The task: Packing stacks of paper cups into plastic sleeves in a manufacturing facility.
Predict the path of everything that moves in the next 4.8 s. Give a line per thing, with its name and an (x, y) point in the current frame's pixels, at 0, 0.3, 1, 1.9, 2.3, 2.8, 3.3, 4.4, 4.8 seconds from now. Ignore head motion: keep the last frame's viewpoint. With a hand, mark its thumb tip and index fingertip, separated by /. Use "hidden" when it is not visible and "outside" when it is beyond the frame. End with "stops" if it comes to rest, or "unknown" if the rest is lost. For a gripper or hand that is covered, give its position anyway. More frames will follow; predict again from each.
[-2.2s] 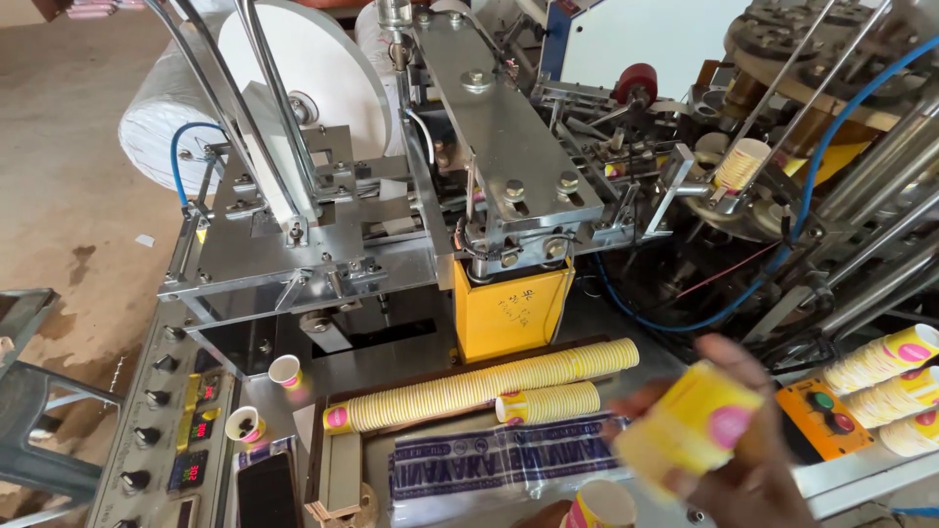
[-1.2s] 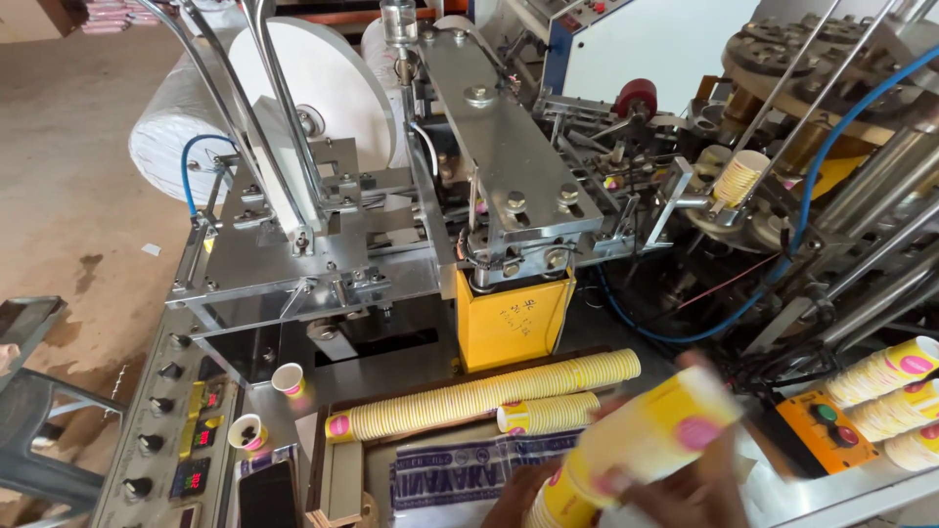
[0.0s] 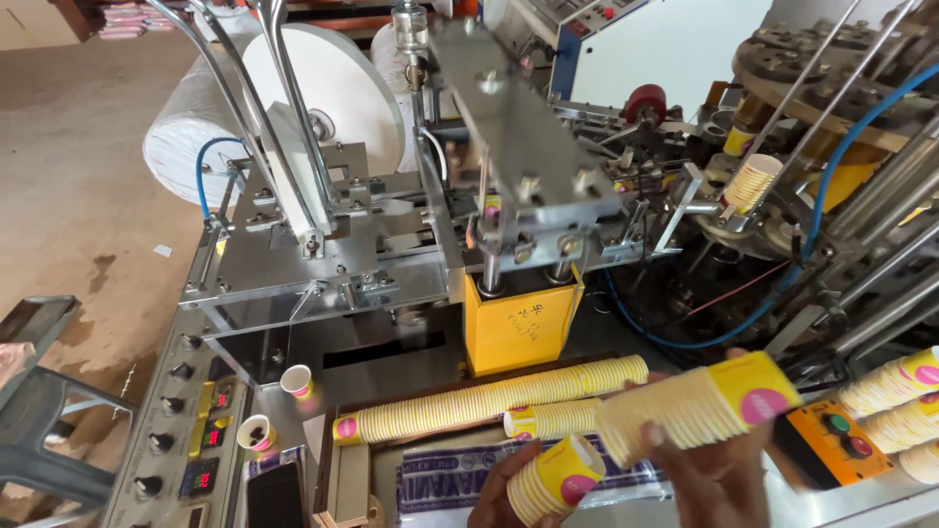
short stack of yellow paper cups: (693, 409) (676, 414) (636, 374) (474, 440) stops
clear plastic sleeve with purple print: (455, 477) (455, 477) (455, 477) (455, 477) (455, 477) (455, 477) (455, 477) (532, 510) (529, 491)
left hand: outside/(532, 487) (546, 501)/(527, 462) (524, 506)/(488, 442) (469, 493)/(476, 462) (487, 490)/(482, 463) (483, 520)/(483, 513) outside (463, 518)/(460, 503) (434, 496)/(431, 477)
right hand: (631, 438)/(698, 366) (594, 462)/(633, 399) (622, 425)/(645, 377) (662, 423)/(666, 392) (735, 493)/(745, 451) (612, 500)/(608, 465) (600, 513)/(600, 468) (617, 475)/(606, 447) (607, 488)/(599, 459)

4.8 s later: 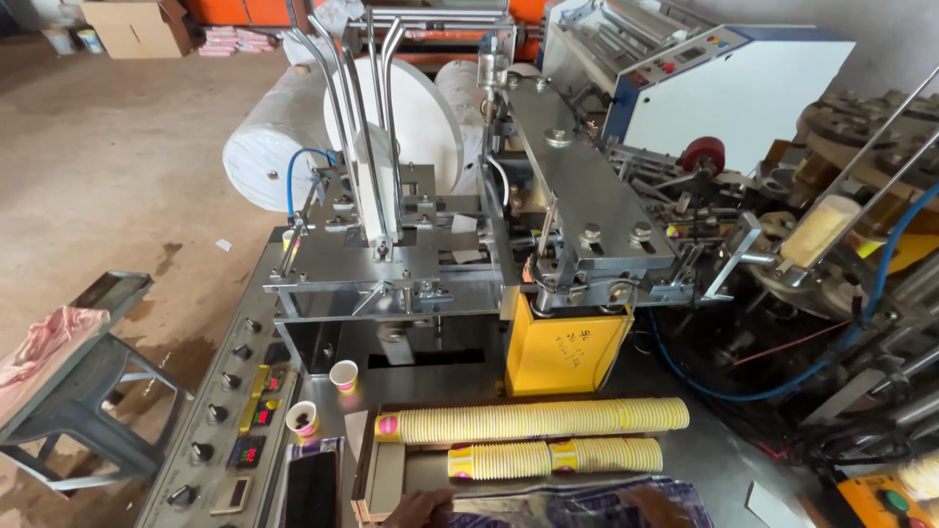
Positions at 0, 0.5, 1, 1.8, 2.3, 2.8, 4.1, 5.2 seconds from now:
clear plastic sleeve with purple print: (550, 507) (558, 512) (550, 508) (539, 526) outside outside (559, 520) (556, 507)
left hand: (450, 510)/(450, 490) (512, 498)/(521, 475) (524, 514)/(540, 482) outside unknown
right hand: outside/(619, 503) outside/(577, 490) outside/(567, 487) (637, 520)/(623, 481) (609, 505)/(604, 481) (635, 480)/(666, 449) (613, 514)/(599, 482) (579, 511)/(588, 515)

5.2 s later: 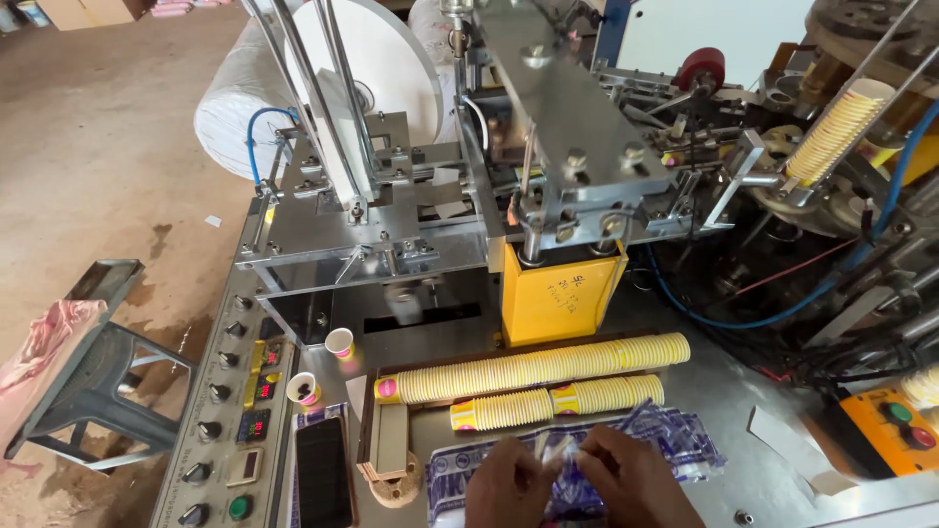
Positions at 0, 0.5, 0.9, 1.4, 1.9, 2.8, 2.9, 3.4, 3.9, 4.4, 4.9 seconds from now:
clear plastic sleeve with purple print: (558, 455) (578, 443) (558, 444) (593, 447) (613, 471) (594, 445) (591, 443) (580, 441) (584, 447) (567, 456) (565, 444)
left hand: (565, 470)/(536, 468) (536, 444)/(537, 447) (557, 451)/(549, 433) (593, 480)/(573, 413) (586, 492)/(596, 428) (575, 459)/(580, 439) (565, 453)/(568, 434) (561, 435)/(563, 407) (574, 446)/(577, 437) (540, 431)/(534, 440) (552, 415)/(542, 416)
right hand: (582, 458)/(591, 460) (552, 499)/(570, 495) (561, 457)/(558, 409) (603, 463)/(609, 441) (626, 479)/(631, 459) (595, 458)/(599, 459) (585, 468)/(587, 467) (593, 431)/(602, 441) (590, 444)/(594, 451) (578, 416)/(590, 427) (578, 373)/(568, 343)

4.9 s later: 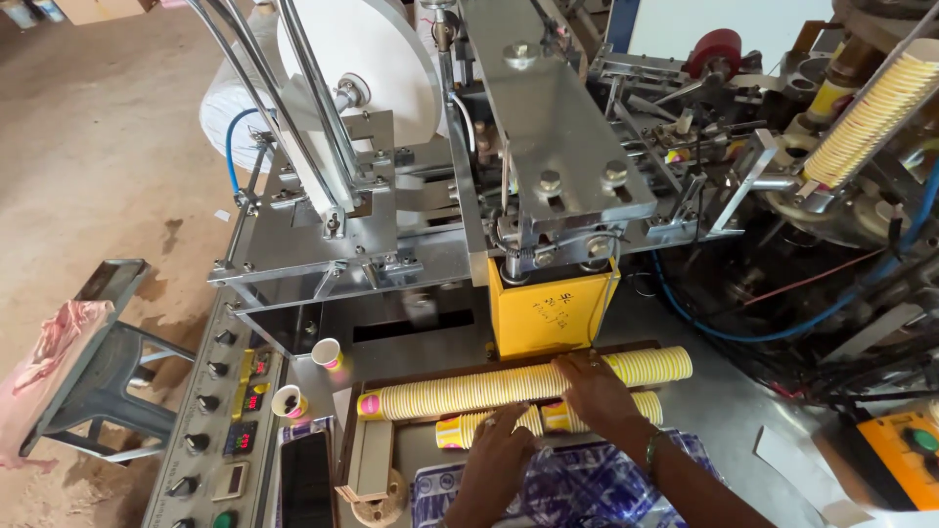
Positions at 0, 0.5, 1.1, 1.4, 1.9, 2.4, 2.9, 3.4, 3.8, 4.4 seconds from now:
long stack of yellow paper cups: (462, 393) (462, 393) (460, 394) (474, 431) (494, 510) (494, 524) (492, 523) (490, 523) stops
medium stack of yellow paper cups: (634, 368) (626, 363) (626, 386) stops
clear plastic sleeve with purple print: (550, 477) (545, 467) (434, 454) (434, 484) (428, 469) (422, 463) (422, 468) stops
left hand: (537, 444)/(527, 444) (537, 431)/(530, 433) (398, 419)/(394, 422) (399, 445)/(401, 432) (380, 408)/(401, 387) (377, 401)/(407, 374) (372, 402)/(404, 379) (372, 403)/(404, 373) (369, 404)/(399, 384) (373, 403)/(409, 362)
right hand: (570, 392)/(560, 360) (563, 392)/(557, 357) (540, 400)/(544, 390) (585, 454)/(587, 446) outside outside outside outside outside outside

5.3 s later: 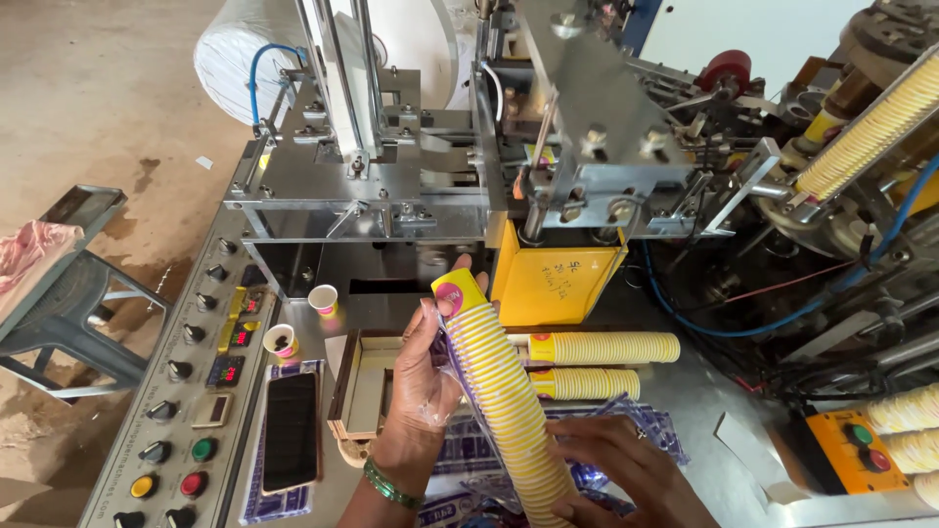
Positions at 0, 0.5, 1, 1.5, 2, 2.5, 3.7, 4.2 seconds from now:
long stack of yellow paper cups: (503, 400) (503, 396) (507, 392) (515, 387) (519, 379) (521, 375) (497, 367) (490, 362)
clear plastic sleeve with purple print: (448, 374) (452, 377) (457, 377) (470, 373) (474, 374) (475, 376) (451, 369) (448, 367)
left hand: (425, 302)/(456, 274) (428, 305)/(451, 305) (437, 308)/(460, 314) (451, 307)/(482, 298) (461, 311)/(486, 311) (465, 313)/(483, 321) (432, 309)/(461, 295) (426, 309)/(457, 283)
right hand: (557, 508)/(555, 446) (545, 494)/(547, 426) (547, 480)/(546, 412) (550, 462)/(552, 400) (550, 438)/(554, 368) (549, 416)/(548, 351) (562, 354)/(563, 330) (543, 354)/(536, 322)

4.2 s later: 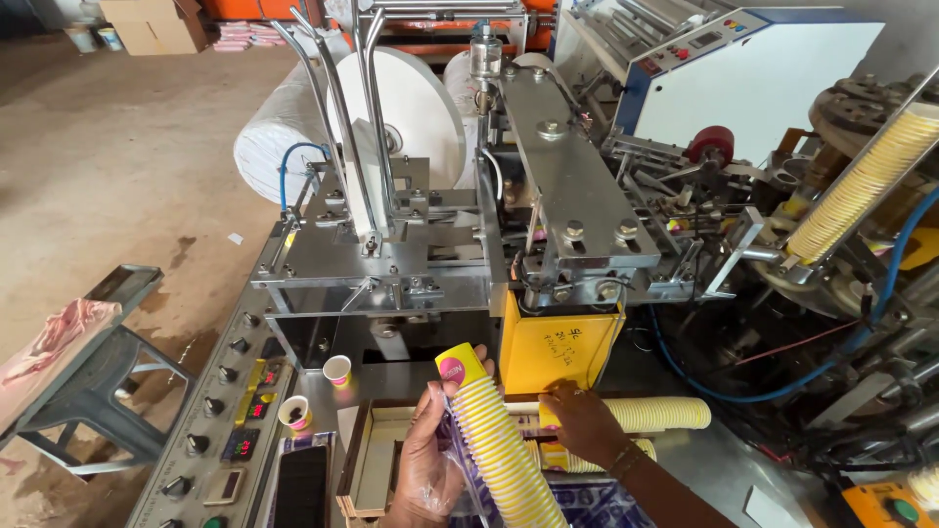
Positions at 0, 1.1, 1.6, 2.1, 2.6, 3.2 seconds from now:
long stack of yellow paper cups: (496, 443) (525, 440) (493, 485) (453, 416) (454, 418) (477, 459)
clear plastic sleeve with purple print: (455, 447) (487, 454) (454, 516) (461, 521) (460, 510) (441, 498)
left hand: (433, 388)/(464, 361) (478, 394)/(488, 387) (419, 470)/(406, 437) (401, 494)/(414, 489) (403, 450)/(402, 451) (420, 464)/(420, 460)
right hand: (555, 431)/(546, 397) (505, 361)/(496, 342) unknown

